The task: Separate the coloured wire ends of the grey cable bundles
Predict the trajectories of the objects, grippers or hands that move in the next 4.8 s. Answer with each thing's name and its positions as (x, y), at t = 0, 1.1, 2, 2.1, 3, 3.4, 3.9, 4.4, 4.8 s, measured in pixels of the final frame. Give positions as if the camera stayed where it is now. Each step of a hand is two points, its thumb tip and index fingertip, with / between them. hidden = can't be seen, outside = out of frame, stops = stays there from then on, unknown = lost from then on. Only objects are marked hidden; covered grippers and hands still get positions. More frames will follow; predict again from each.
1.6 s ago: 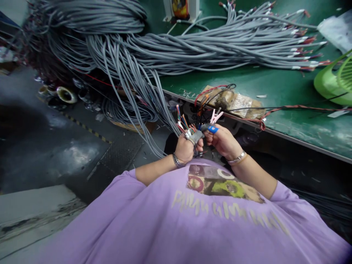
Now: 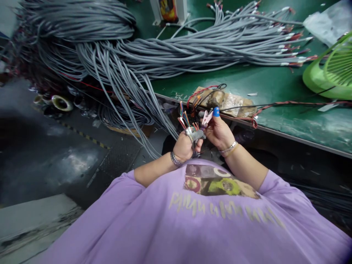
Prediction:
grey cable bundle with coloured wire ends: (191, 132) (188, 132) (186, 131) (187, 131) (188, 132) (184, 134) (189, 131) (186, 131) (185, 134)
left hand: (204, 130)/(200, 136) (202, 128)/(198, 134) (200, 127)/(197, 134) (201, 127)/(198, 134) (202, 128)/(199, 135) (198, 131)/(195, 138) (200, 128)/(195, 131) (199, 126)/(195, 134) (197, 129)/(194, 136)
right hand: (218, 104)/(203, 115) (214, 104)/(204, 115) (215, 107)/(205, 117) (216, 106)/(204, 118) (214, 106)/(206, 116) (219, 106)/(206, 117) (214, 105)/(205, 116) (209, 117)/(203, 122) (199, 128)/(201, 130)

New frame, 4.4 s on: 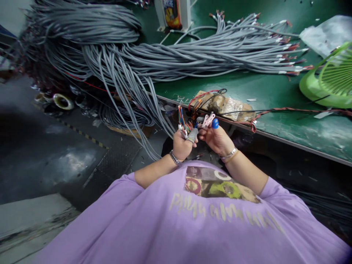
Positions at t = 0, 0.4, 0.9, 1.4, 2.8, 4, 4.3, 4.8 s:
grey cable bundle with coloured wire ends: (186, 133) (185, 136) (186, 136) (185, 136) (182, 137) (193, 151) (198, 150) (191, 143)
left hand: (200, 128)/(195, 136) (197, 131)/(194, 138) (198, 132)/(194, 136) (197, 136)/(198, 138) (196, 136)/(197, 133) (210, 156)/(207, 156) (216, 158)/(209, 157) (209, 145)/(201, 147)
right hand: (210, 120)/(203, 125) (199, 131)/(201, 132) (199, 133)/(201, 133) (200, 132)/(203, 135) (219, 115)/(211, 124) (205, 147)/(207, 145) (207, 147)/(212, 147) (204, 142)/(207, 142)

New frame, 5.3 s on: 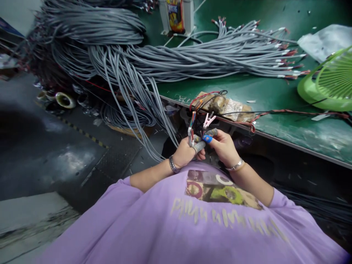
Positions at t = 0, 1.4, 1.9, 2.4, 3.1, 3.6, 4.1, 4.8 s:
grey cable bundle with coloured wire ends: (193, 140) (188, 139) (189, 140) (188, 138) (194, 131) (195, 133) (194, 135) (193, 138)
left hand: (209, 142)/(201, 146) (203, 136)/(199, 145) (204, 139)/(198, 146) (202, 137)/(196, 145) (208, 135)/(200, 141) (210, 137)/(200, 143) (210, 139)/(200, 145) (207, 143)/(198, 145)
right hand: (203, 137)/(206, 139) (201, 136)/(205, 138) (199, 137)/(202, 138) (207, 131)/(208, 137) (219, 108)/(205, 121) (219, 107)/(208, 121) (223, 108)/(206, 123) (200, 138)/(202, 137)

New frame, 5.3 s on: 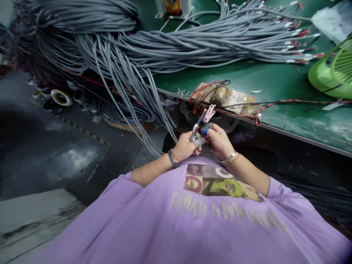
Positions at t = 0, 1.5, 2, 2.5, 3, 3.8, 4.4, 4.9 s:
grey cable bundle with coloured wire ends: (195, 135) (193, 125) (195, 127) (191, 129) (191, 125) (187, 131) (190, 127) (191, 128)
left hand: (211, 144)/(201, 145) (208, 129)/(198, 134) (208, 130)/(200, 136) (206, 131)/(197, 139) (206, 127)/(198, 133) (202, 131)/(196, 137) (206, 125)/(199, 131) (208, 125)/(200, 132)
right hand: (206, 127)/(209, 129) (222, 102)/(206, 117) (221, 98)/(205, 112) (214, 108)/(209, 116) (220, 101)/(204, 111) (212, 123)/(206, 127) (216, 105)/(213, 117) (220, 101)/(206, 115)

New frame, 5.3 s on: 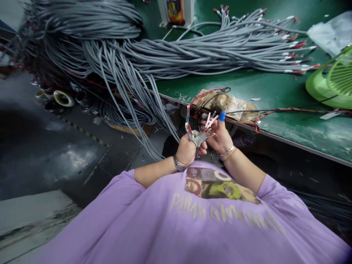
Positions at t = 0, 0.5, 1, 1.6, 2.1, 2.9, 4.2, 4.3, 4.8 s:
left hand: (208, 133)/(201, 140) (206, 135)/(200, 141) (209, 132)/(202, 139) (205, 139)/(199, 145) (210, 144)/(203, 150) (206, 138)/(202, 144) (211, 134)/(204, 139) (211, 134)/(204, 139) (208, 134)/(202, 139)
right hand: (223, 108)/(208, 121) (226, 106)/(208, 121) (219, 108)/(207, 120) (218, 119)/(205, 131) (204, 137)/(203, 139) (201, 134)/(206, 136) (220, 109)/(206, 119) (222, 108)/(206, 119) (218, 110)/(208, 119)

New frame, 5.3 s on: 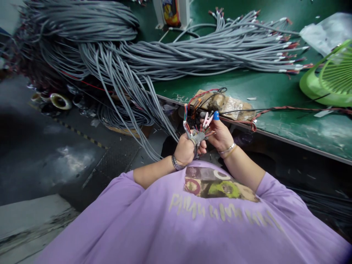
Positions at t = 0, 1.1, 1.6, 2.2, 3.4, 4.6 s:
left hand: (207, 131)/(201, 138) (204, 130)/(199, 136) (206, 132)/(200, 137) (202, 135)/(198, 140) (205, 139)/(200, 144) (207, 143)/(201, 149)

